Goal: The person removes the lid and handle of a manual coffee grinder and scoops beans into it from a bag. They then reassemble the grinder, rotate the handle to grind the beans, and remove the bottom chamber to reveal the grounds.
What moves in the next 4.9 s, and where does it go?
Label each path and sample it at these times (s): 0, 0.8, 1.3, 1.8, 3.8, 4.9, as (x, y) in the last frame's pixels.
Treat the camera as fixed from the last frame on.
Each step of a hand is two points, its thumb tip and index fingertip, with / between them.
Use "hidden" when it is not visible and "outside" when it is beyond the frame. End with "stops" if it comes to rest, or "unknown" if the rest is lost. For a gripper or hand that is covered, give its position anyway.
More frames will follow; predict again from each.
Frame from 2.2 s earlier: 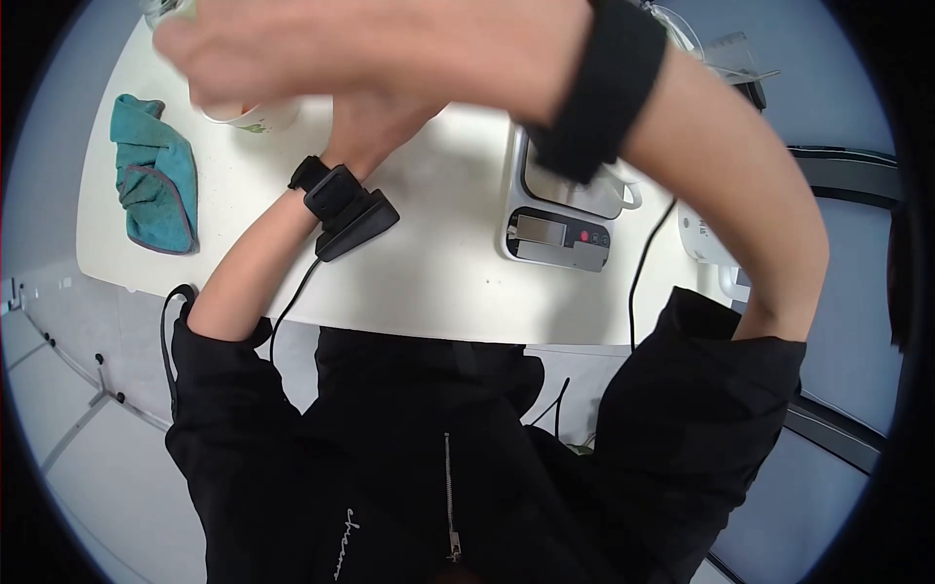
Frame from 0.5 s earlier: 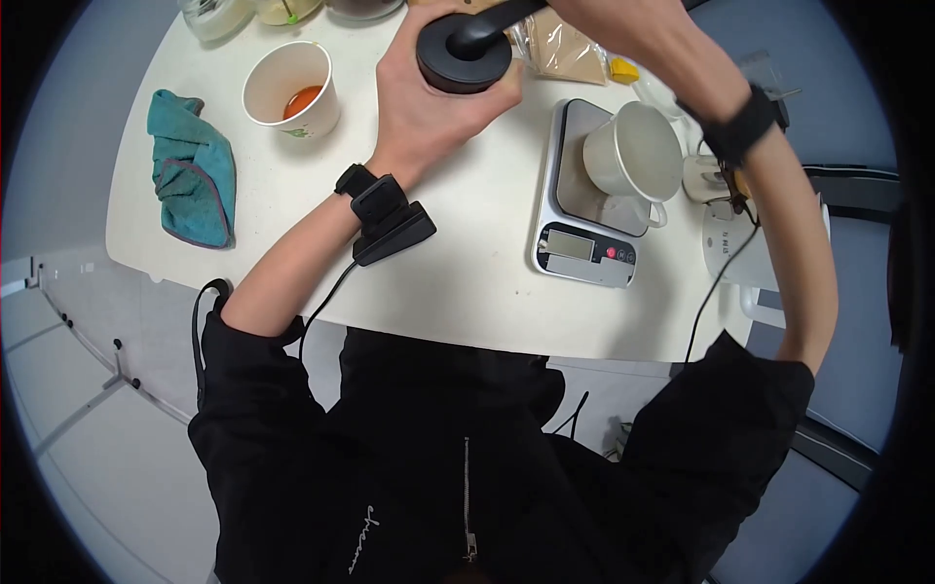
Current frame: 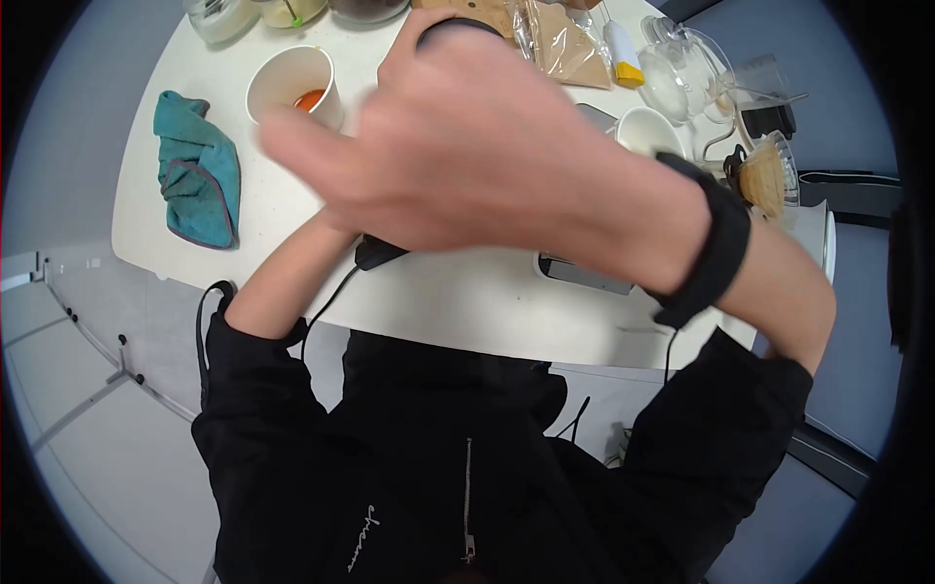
black coffee grinder body: (459, 28) (467, 60) stops
black grinder crank handle: (525, 40) (533, 59) (529, 43) (526, 29) (472, 3) (451, 4)
right hand: (363, 136)/(362, 115) (600, 53)/(607, 47) (309, 44)/(306, 20) outside outside outside

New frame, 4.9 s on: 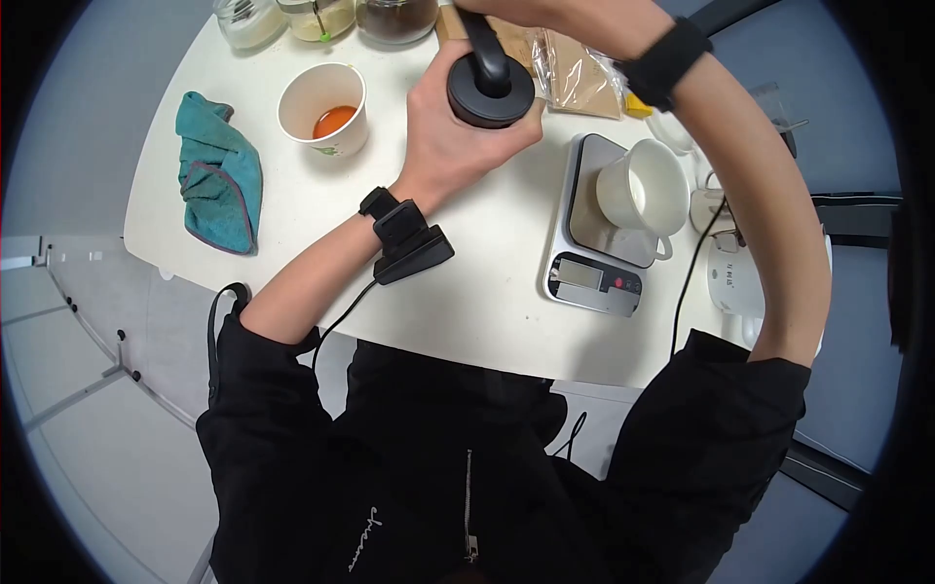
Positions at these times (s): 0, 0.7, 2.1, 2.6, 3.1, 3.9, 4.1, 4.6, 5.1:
black coffee grinder body: (489, 92) hidden hidden (489, 90) (490, 91) (491, 93) (491, 94) (491, 91) (517, 69)
black grinder crank handle: (479, 35) hidden hidden (512, 111) (498, 85) (479, 54) (475, 48) (555, 81) (527, 59)
right hand: outside (331, 139)/(347, 114) unknown

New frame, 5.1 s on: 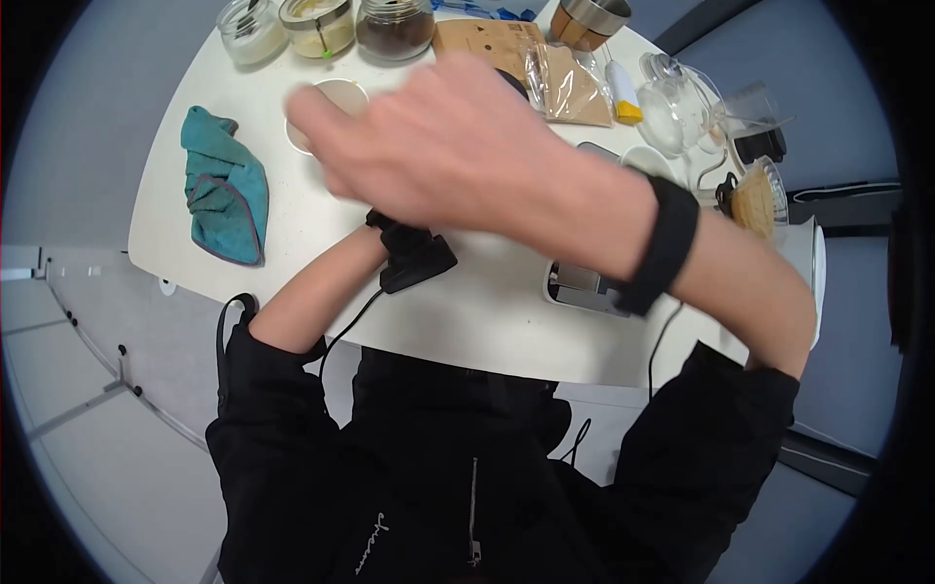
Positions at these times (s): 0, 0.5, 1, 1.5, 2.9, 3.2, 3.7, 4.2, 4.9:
black coffee grinder body: (513, 83) (487, 106) stops
black grinder crank handle: (522, 73) (496, 56) (546, 100) (506, 88) (517, 71) (518, 74) (539, 54) (523, 70) (532, 67)
left hand: (522, 143)/(482, 84) (534, 124)/(495, 78) (533, 121)/(494, 71) (534, 128)/(496, 73) (536, 124)/(495, 73) (535, 125)/(496, 71) (536, 123)/(496, 69) stops
right hand: (350, 141)/(355, 116) outside (589, 88)/(607, 80) (485, 102)/(496, 69) (505, 91)/(497, 67) (513, 95)/(495, 70) (522, 81)/(504, 54) (513, 91)/(497, 64) (512, 93)/(508, 78)

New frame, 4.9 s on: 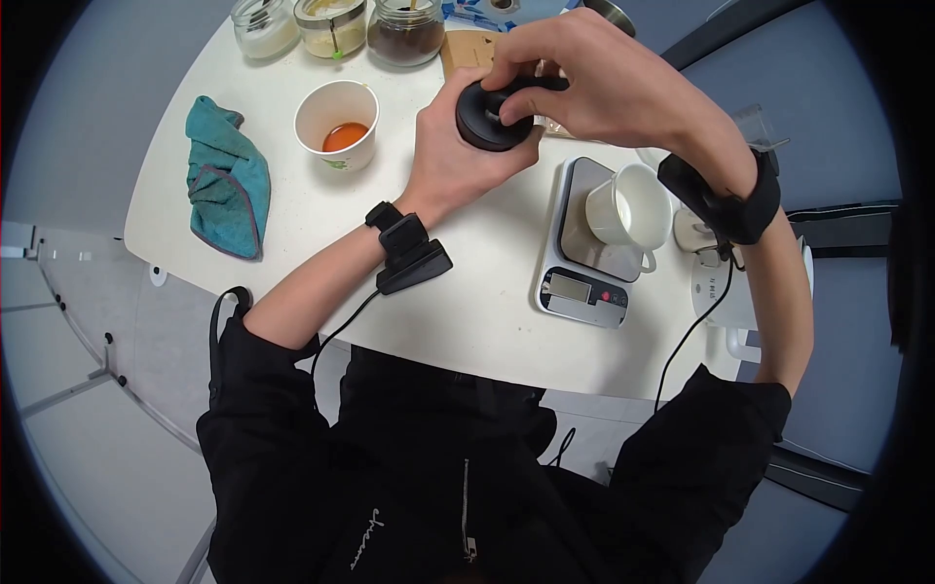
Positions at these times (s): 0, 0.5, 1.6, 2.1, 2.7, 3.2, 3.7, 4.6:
black grinder crank handle: (541, 83) (511, 96) (514, 131) (485, 85) (509, 147) (485, 104) (526, 84) (587, 50)
left hand: (541, 135)/(508, 79) (539, 138)/(508, 86) (540, 145)/(504, 91) (537, 137)/(505, 85) (530, 141)/(497, 88) (542, 138)/(508, 74) (535, 140)/(500, 88) (514, 169)/(502, 124)
right hand: (520, 107)/(517, 92) (531, 111)/(503, 103) (528, 225)/(535, 188) (398, 36)/(395, 23) (529, 195)/(437, 145) (344, 64)/(338, 47) (528, 52)/(527, 35) (495, 144)/(493, 98)

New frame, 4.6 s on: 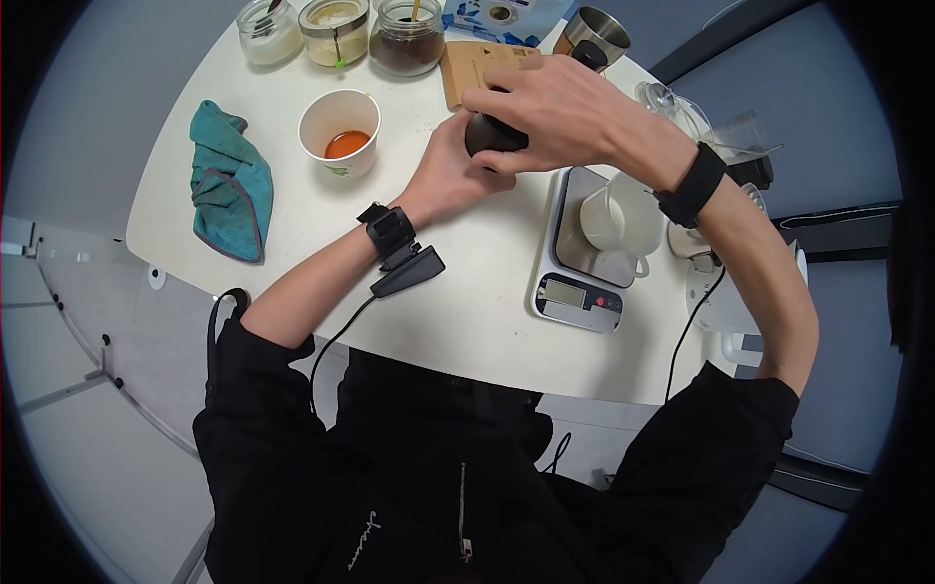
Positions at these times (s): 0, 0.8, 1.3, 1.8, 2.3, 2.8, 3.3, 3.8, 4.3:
black coffee grinder body: (495, 134) (500, 139) (489, 133) (494, 107) (500, 116) (487, 102) (486, 89) (494, 102) (519, 106)
black grinder crank handle: (581, 61) (591, 66) (574, 51) (548, 55) (549, 69) (527, 54) hidden hidden hidden
left hand: (510, 177)/(499, 134) (513, 187)/(505, 133) (515, 171)/(504, 116) (514, 163)/(502, 114) (518, 170)/(505, 134) (514, 164)/(498, 133) (513, 164)/(498, 132) (512, 159)/(498, 126) (520, 169)/(513, 108)
right hand: (492, 153)/(491, 109) (499, 155)/(494, 113) (501, 148)/(490, 49) (520, 151)/(499, 17) (562, 145)/(566, 1) (533, 142)/(518, 15) (500, 116)/(496, 21) (488, 111)/(520, 70) (514, 94)/(546, 64)

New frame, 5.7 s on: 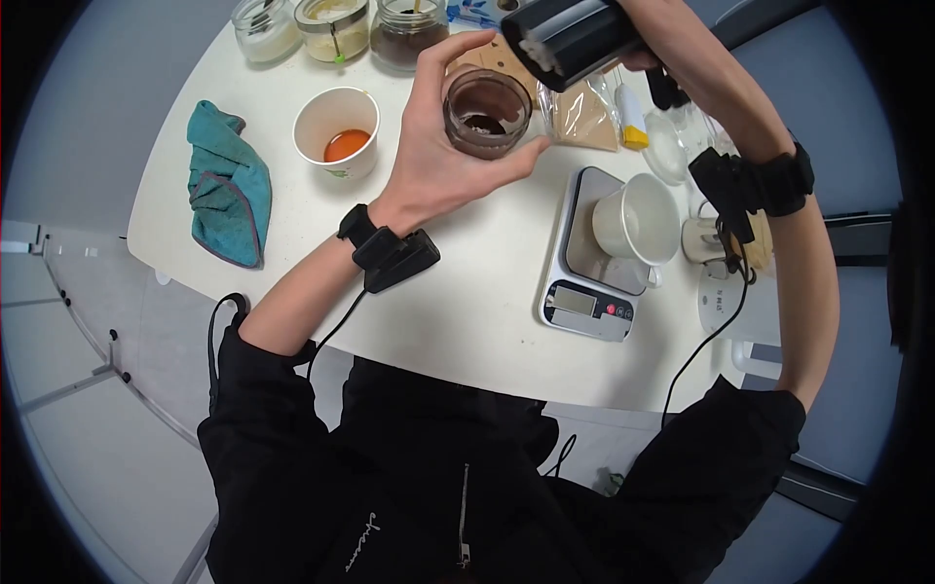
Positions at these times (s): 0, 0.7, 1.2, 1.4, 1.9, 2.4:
black coffee grinder body: (573, 38) (525, 111) (515, 121) (518, 118) (523, 124) (523, 124)
black grinder crank handle: (665, 85) hidden hidden hidden (577, 99) (577, 99)
clear grinder grounds chamber: (486, 114) (456, 108) (471, 101) (474, 99) (475, 104) (465, 130)
left hand: (534, 143)/(489, 43) (506, 134)/(453, 53) (509, 126)/(462, 54) (517, 123)/(468, 58) (505, 130)/(467, 71) (485, 158)/(461, 105)
right hand: outside/(570, 11) (503, 116)/(518, 77) (501, 140)/(516, 94) (517, 132)/(513, 75) (629, 201)/(641, 150) (555, 451)/(562, 446)

